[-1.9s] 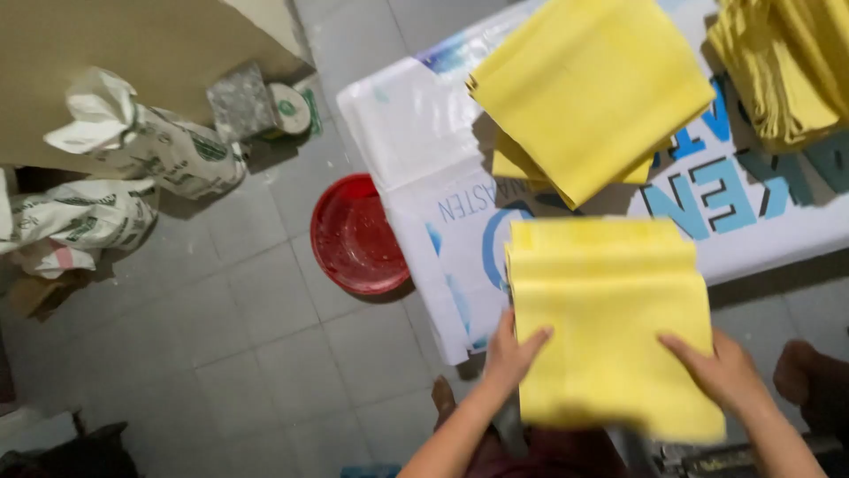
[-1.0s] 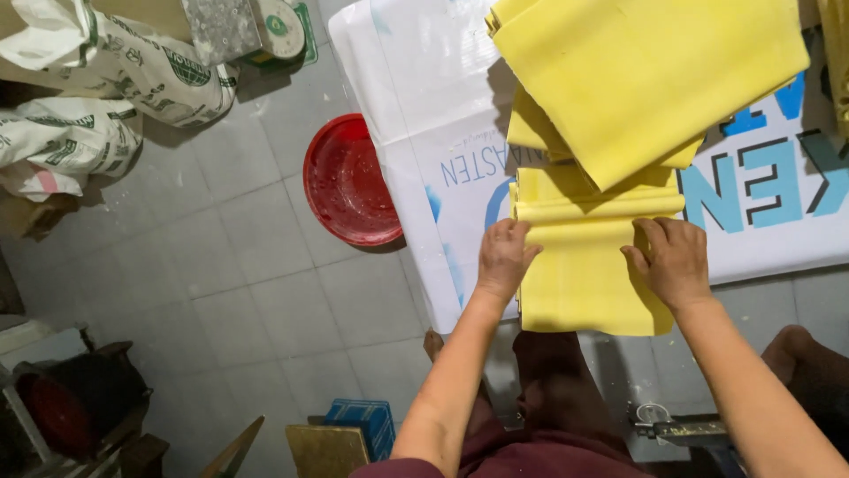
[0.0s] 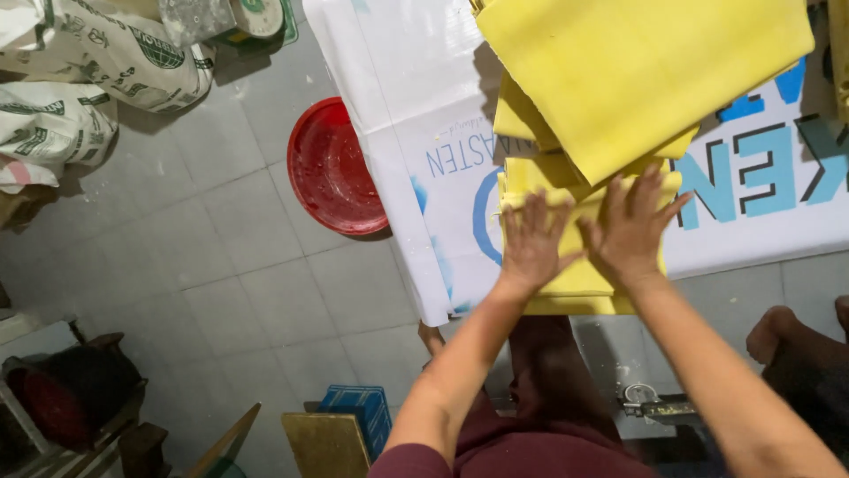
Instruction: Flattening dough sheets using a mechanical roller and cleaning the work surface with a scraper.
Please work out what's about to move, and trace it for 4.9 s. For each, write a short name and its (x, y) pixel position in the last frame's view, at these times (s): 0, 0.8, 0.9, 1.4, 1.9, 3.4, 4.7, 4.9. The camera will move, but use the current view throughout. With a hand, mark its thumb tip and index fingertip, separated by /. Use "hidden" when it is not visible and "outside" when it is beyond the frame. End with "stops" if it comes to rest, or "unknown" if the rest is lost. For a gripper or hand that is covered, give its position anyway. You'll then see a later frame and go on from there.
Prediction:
folded yellow dough stack: (586, 236) (564, 237) stops
blue plastic scraper: hidden hidden hidden hidden (435, 450) (435, 450) (438, 454) (444, 436)
left hand: (594, 253)/(571, 200) (485, 364)/(471, 329) (436, 364)/(420, 330) (328, 357)/(313, 332) (299, 369)/(298, 350) outside (424, 456)/(434, 446) (412, 458)/(420, 446)
right hand: (577, 213)/(619, 177) (565, 336)/(581, 298) (570, 378)/(586, 348) (458, 467)/(481, 450) outside outside (425, 448)/(436, 462) (431, 435)/(438, 439)

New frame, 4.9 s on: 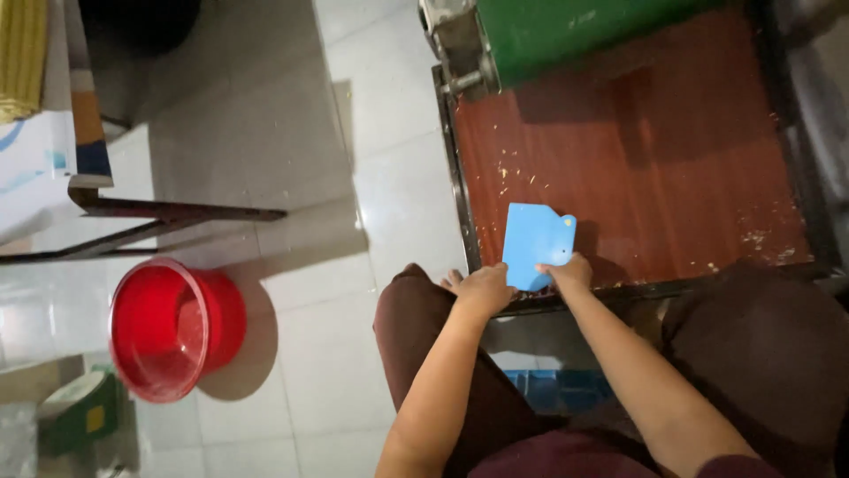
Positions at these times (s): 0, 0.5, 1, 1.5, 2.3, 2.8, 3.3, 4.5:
blue plastic scraper: (537, 244) (705, 143) (601, 156) (521, 166) (565, 210) (522, 251) (533, 248) (620, 209)
left hand: (513, 291)/(501, 275) (486, 207)/(471, 179) (480, 221)/(465, 213) (478, 216)/(462, 207) (473, 222)/(455, 212) (469, 221)/(452, 214) (465, 222)/(455, 210) (510, 291)/(478, 252)
right hand: (540, 270)/(564, 261) (712, 190)/(712, 184) (559, 121)/(557, 119) (557, 170)/(527, 171) (596, 231)/(579, 218) (538, 271)/(525, 256) (569, 250)/(542, 251) (627, 218)/(640, 208)

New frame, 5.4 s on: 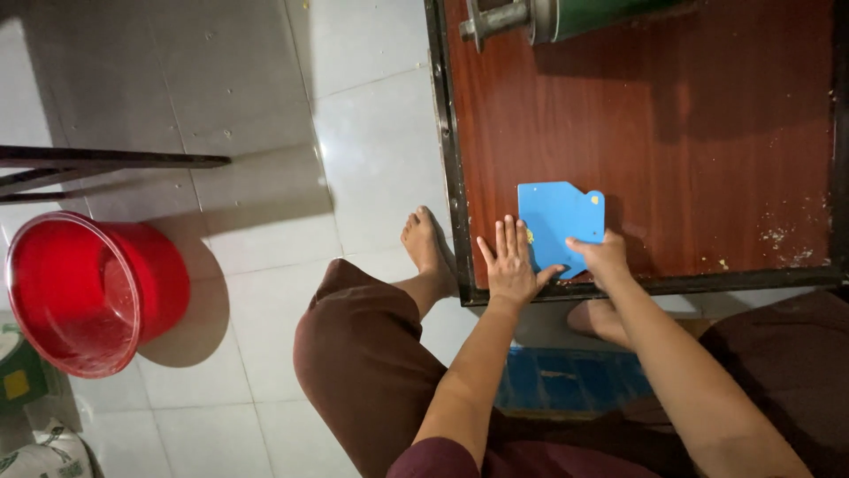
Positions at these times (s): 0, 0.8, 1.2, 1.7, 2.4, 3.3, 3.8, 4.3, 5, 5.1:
blue plastic scraper: (560, 227) (575, 227) (563, 230) (589, 251) (523, 240) stops
left hand: (564, 269)/(521, 222) (552, 218)/(548, 213) (505, 253)/(489, 216) (477, 309)/(459, 253) (486, 278)/(465, 234) (497, 270)/(477, 255) (508, 221)/(493, 232) (510, 186)/(504, 171) (548, 163)/(539, 167) (553, 172)/(538, 158)
right hand: (562, 241)/(581, 233) (568, 244)/(577, 229) (566, 247)/(575, 231) (592, 274)/(599, 248) (518, 250)/(540, 243) (666, 194)/(682, 167) (763, 143)/(780, 108) outside outside outside

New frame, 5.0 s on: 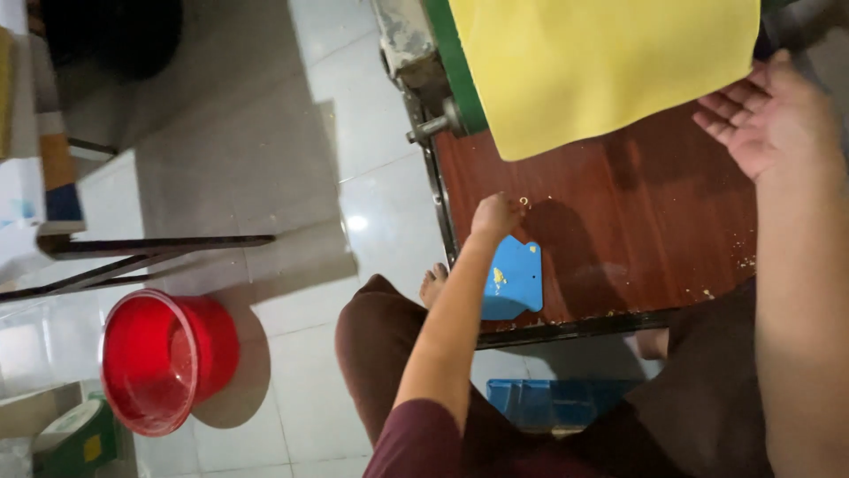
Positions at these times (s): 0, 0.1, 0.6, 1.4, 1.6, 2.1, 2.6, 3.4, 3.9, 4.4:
long yellow dough sheet: (604, 66) (604, 66) (604, 66) (604, 66) (604, 66) (580, 83) (588, 90) (595, 136) (581, 149) (580, 149)
left hand: (523, 210)/(517, 214) (531, 217)/(517, 207) (511, 215)/(497, 226) (497, 256)/(497, 262) (478, 256)/(490, 258) (522, 153)/(501, 140) (519, 150)/(520, 154) (524, 176)/(525, 185) (523, 168)/(502, 187) (479, 215)/(479, 221)
right hand: (774, 54)/(735, 62) (794, 52)/(761, 59) (807, 61)/(779, 60) (789, 70)/(761, 67) (731, 88)/(739, 69) (672, 100)/(683, 68) (687, 81)/(701, 80) (667, 143)/(674, 137) (637, 144)/(638, 137) (589, 217)/(585, 229)

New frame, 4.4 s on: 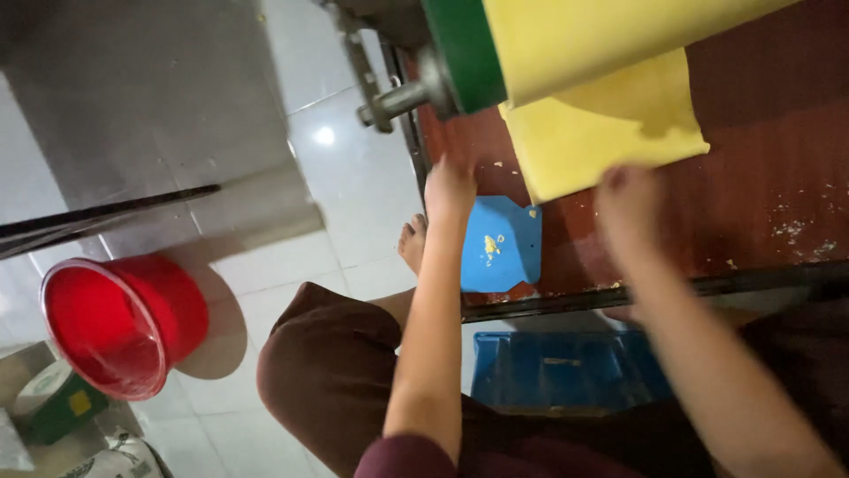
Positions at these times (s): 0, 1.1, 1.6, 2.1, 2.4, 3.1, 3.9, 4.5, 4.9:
blue plastic scraper: (501, 244) (572, 246) (509, 261) stops
long yellow dough sheet: (604, 93) (604, 93) (604, 93) (609, 99) (598, 100) (612, 103) (628, 112) (600, 121) (588, 122)
left hand: (467, 167)/(467, 173) (526, 238)/(516, 228) (452, 236)/(455, 233) (541, 200)/(533, 218) (540, 195)/(525, 198) (526, 167)/(484, 144) (561, 186)/(559, 181) (543, 187)/(520, 199) (541, 186)/(508, 182)
right hand: (608, 176)/(602, 191) (614, 256)/(623, 247) (717, 155)/(733, 138) (688, 148)/(703, 167) (677, 155)/(700, 146) (715, 98)/(790, 28) (686, 177)/(732, 184) (658, 185)/(694, 175) (658, 186)/(704, 162)

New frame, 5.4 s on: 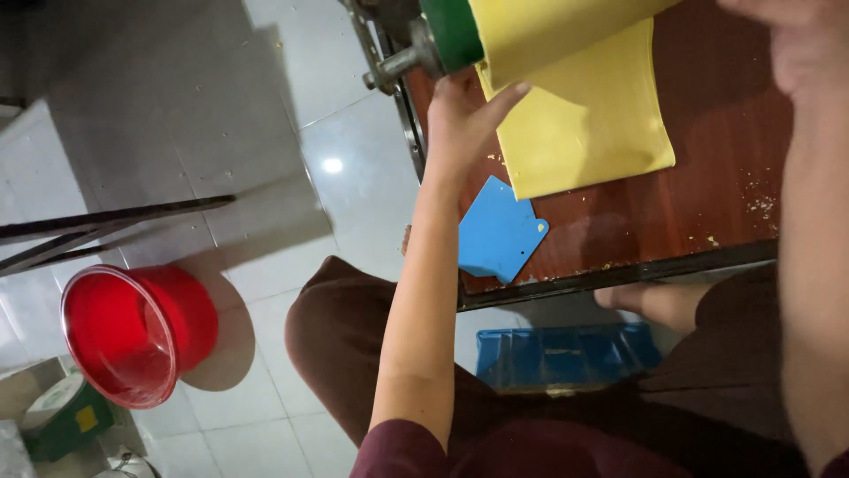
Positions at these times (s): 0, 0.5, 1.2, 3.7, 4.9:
long yellow dough sheet: (577, 90) (587, 96) (608, 109) (589, 116) (592, 133)
left hand: (523, 84)/(494, 62) (519, 79)/(521, 72) (524, 141)/(499, 171) (527, 128)/(494, 162) (537, 198)/(517, 212)

